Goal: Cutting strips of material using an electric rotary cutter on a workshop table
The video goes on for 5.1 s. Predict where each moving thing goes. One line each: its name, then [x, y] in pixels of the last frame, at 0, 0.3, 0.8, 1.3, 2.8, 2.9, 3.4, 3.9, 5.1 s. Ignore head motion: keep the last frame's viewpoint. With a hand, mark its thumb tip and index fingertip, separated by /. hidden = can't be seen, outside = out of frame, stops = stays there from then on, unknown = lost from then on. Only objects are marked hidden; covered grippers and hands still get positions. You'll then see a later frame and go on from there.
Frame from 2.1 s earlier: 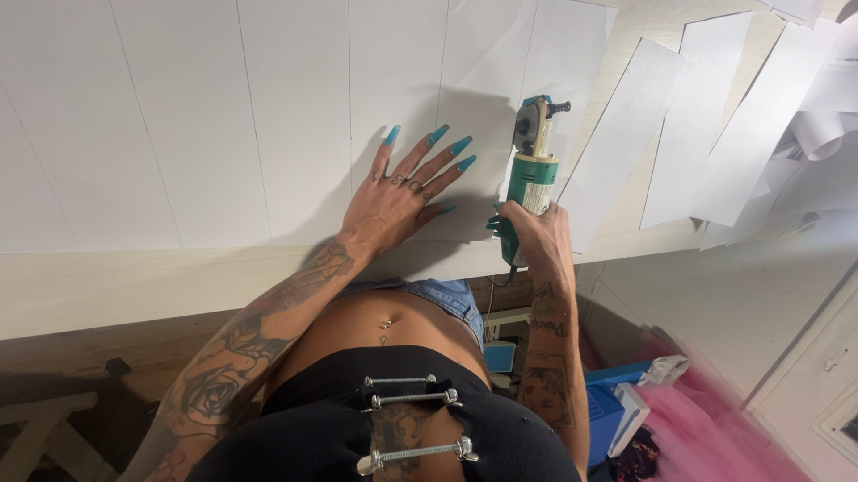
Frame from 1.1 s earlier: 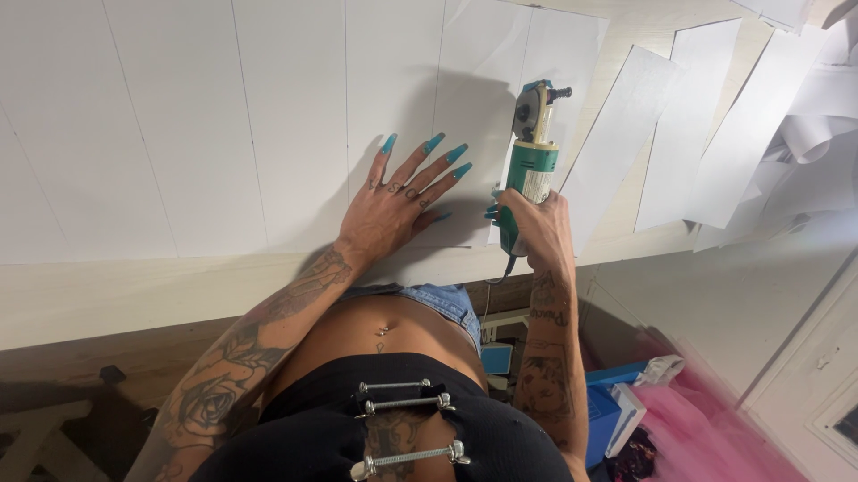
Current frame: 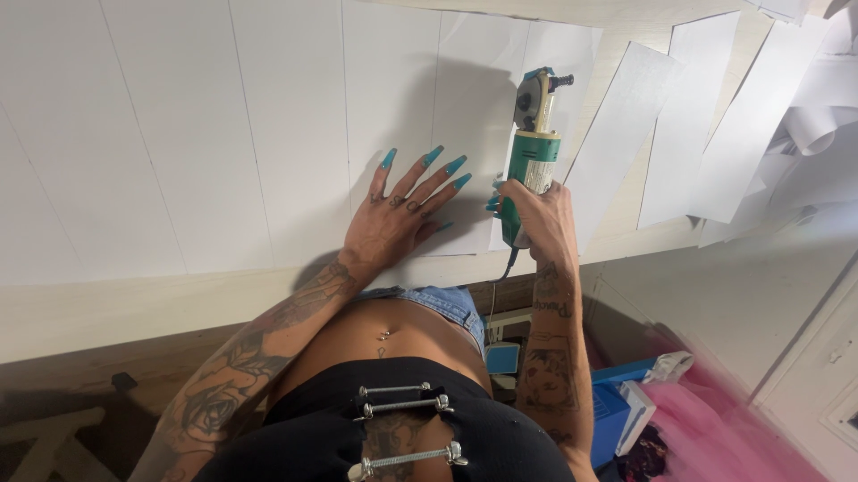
green electric rotary cutter: [534, 153] [535, 149] [536, 144] [537, 138] [539, 115] [540, 113] [542, 102] [604, 127] outside
large white sheet with ruled lines: [279, 137] [279, 137] [279, 137] [279, 137] [279, 137] [279, 137] [279, 137] [279, 137] [266, 188]
left hand: [437, 221]/[462, 183] [439, 224]/[463, 185] [439, 225]/[462, 186] [436, 226]/[460, 187] [440, 227]/[460, 188] [440, 227]/[460, 188] [438, 226]/[460, 188] [444, 228]/[466, 190] [501, 228]/[480, 213]
right hand: [493, 191]/[503, 192] [499, 189]/[509, 189] [498, 187]/[509, 186] [497, 181]/[509, 181] [502, 161]/[511, 164] [501, 159]/[511, 162] [507, 147]/[513, 152] [559, 162]/[555, 157] outside

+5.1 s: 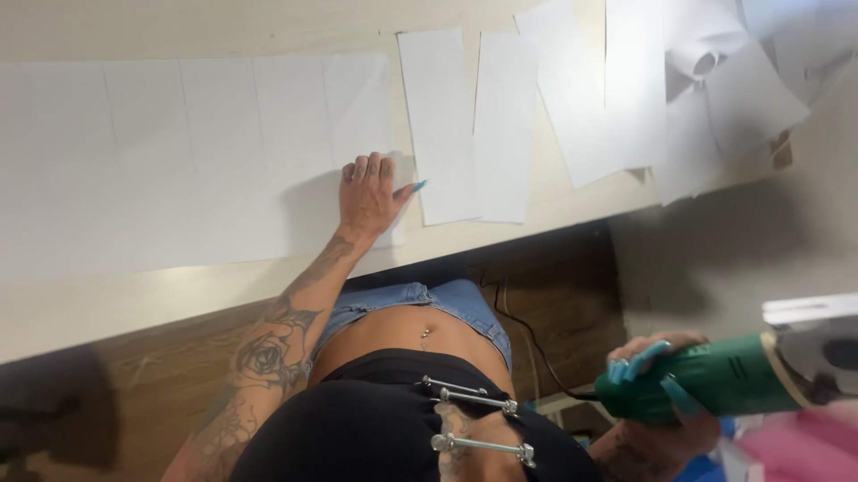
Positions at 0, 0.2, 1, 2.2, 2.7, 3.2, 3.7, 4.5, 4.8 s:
green electric rotary cutter: [744, 371] [757, 279] [640, 209] [440, 311] [420, 303] [409, 295] [415, 297] [417, 289] [411, 275]
large white sheet with ruled lines: [198, 163] [212, 163] [200, 192] [199, 167] [201, 165] [202, 162] [195, 160] [195, 168] [183, 176]
left hand: [415, 190]/[386, 173] [397, 178]/[393, 178] [381, 181]/[381, 194] [372, 256]/[382, 233] [401, 201]/[407, 196] [415, 177]/[411, 172] [388, 183]/[386, 163] [353, 257]/[361, 241] [350, 260]/[357, 242]
right hand: [674, 400]/[666, 350] [697, 318]/[682, 285] [606, 259]/[586, 235] [413, 339]/[431, 336] [407, 333]/[424, 330] [395, 323]/[411, 323] [397, 326]/[416, 325] [388, 318]/[412, 315] [381, 303]/[407, 304]

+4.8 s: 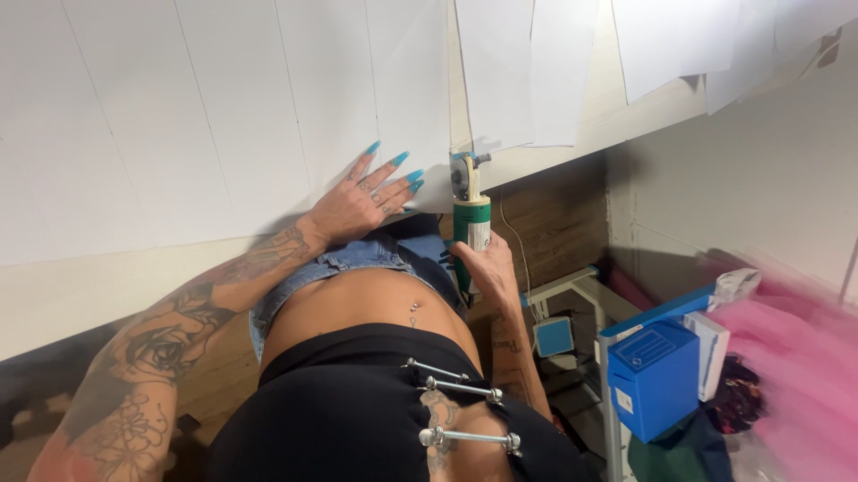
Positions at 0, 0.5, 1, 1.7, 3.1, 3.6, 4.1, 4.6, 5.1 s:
green electric rotary cutter: [471, 217] [476, 219] [474, 211] [471, 208] [469, 195] [469, 190] [467, 181] [465, 173] [467, 165]
left hand: [408, 208]/[414, 188] [401, 225]/[411, 190] stops
right hand: [447, 251]/[464, 245] [451, 252]/[472, 249] [450, 241]/[469, 243] [448, 240]/[469, 240] [442, 227]/[464, 228] [439, 221]/[464, 221] [434, 216]/[461, 216] [434, 207]/[459, 210] [436, 200]/[458, 204]

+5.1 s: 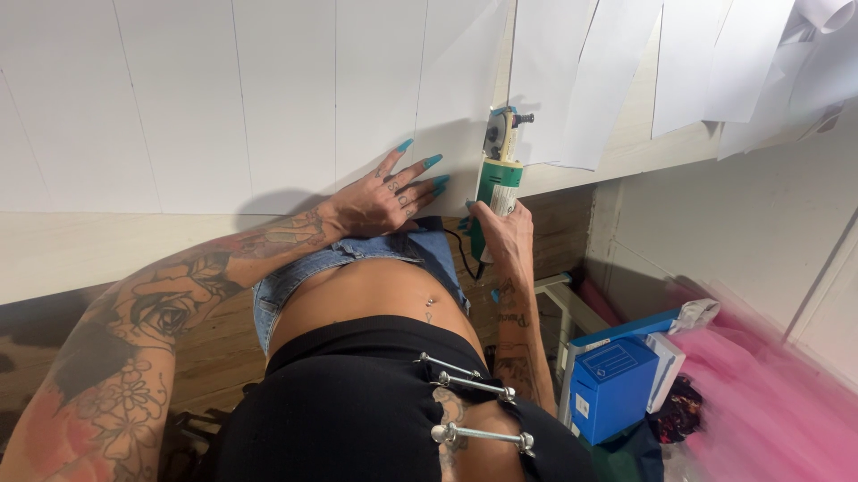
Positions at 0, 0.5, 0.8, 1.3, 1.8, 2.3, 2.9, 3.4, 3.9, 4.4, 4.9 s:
green electric rotary cutter: [500, 178] [543, 159] [608, 236] [478, 264] [441, 262] [444, 263] [440, 255] stops
left hand: [427, 224]/[438, 192] [428, 227]/[438, 192] [443, 189]/[459, 144] [382, 215]/[389, 161] [376, 207]/[385, 163] [365, 186]/[381, 153] [372, 210]/[390, 173] [372, 203]/[391, 172] [373, 203]/[390, 172] [371, 206]/[389, 175] [370, 210]/[388, 179]
right hand: [466, 208]/[483, 213] [506, 191]/[514, 185] [553, 253]/[561, 239] [459, 302]/[471, 290] [427, 292]/[436, 293] [430, 291]/[441, 295] [423, 285]/[436, 286] [424, 283]/[437, 288] [423, 284]/[432, 289] [422, 282]/[433, 286] [422, 278]/[429, 283]

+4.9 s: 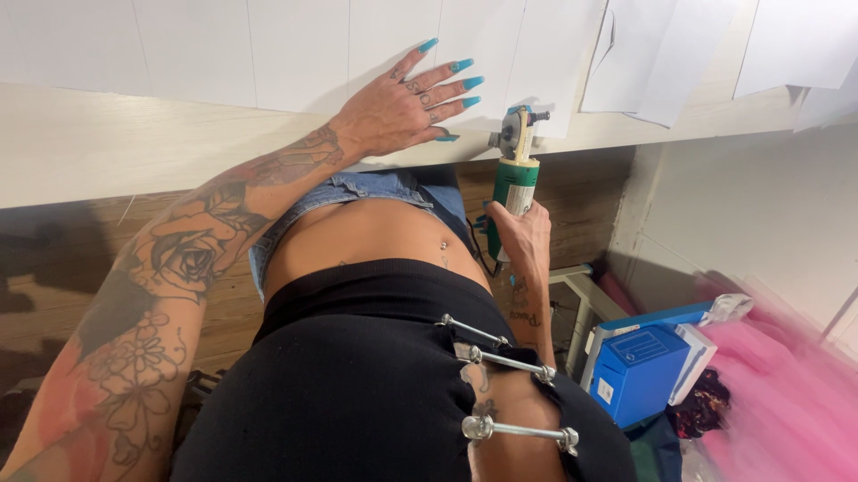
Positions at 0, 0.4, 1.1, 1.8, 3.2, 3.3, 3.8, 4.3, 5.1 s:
green electric rotary cutter: [515, 179] [515, 175] [518, 167] [519, 159] [521, 143] [523, 142] [524, 133] [525, 125] [528, 114]
left hand: [445, 133]/[470, 98] [444, 135]/[469, 99] [445, 135]/[465, 99] [447, 134]/[464, 100] [429, 62]/outside stops
right hand: [494, 209]/[498, 217] [493, 206]/[497, 214] [494, 198]/[498, 206] [495, 192]/[497, 199] [495, 178]/[498, 187] [496, 175]/[498, 185] [497, 170]/[498, 179] [498, 165]/[499, 172] [499, 155]/[504, 160]

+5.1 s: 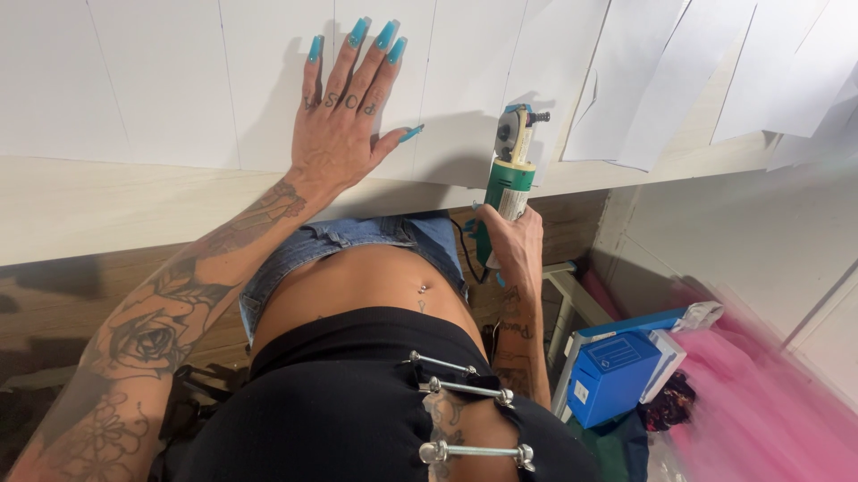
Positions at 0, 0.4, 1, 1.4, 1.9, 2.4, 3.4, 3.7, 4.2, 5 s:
green electric rotary cutter: [509, 181] [510, 175] [514, 165] [517, 156] [518, 148] [520, 140] [526, 124] stops
left hand: [409, 130]/[395, 59] [409, 130]/[394, 61] [411, 130]/[396, 58] [413, 129]/[395, 58] [413, 128]/[395, 56] [415, 127]/[396, 52] [416, 125]/[397, 52] [416, 123]/[397, 51] [412, 120]/[400, 46] [412, 110]/[400, 36]
right hand: [481, 219]/[486, 223] [482, 214]/[487, 221] [485, 205]/[488, 212] [486, 199]/[491, 206] [490, 189]/[489, 199] [492, 180]/[490, 188] [496, 163]/[495, 173] [499, 155]/[496, 165] [483, 150]/[496, 165] [484, 143]/[501, 157]

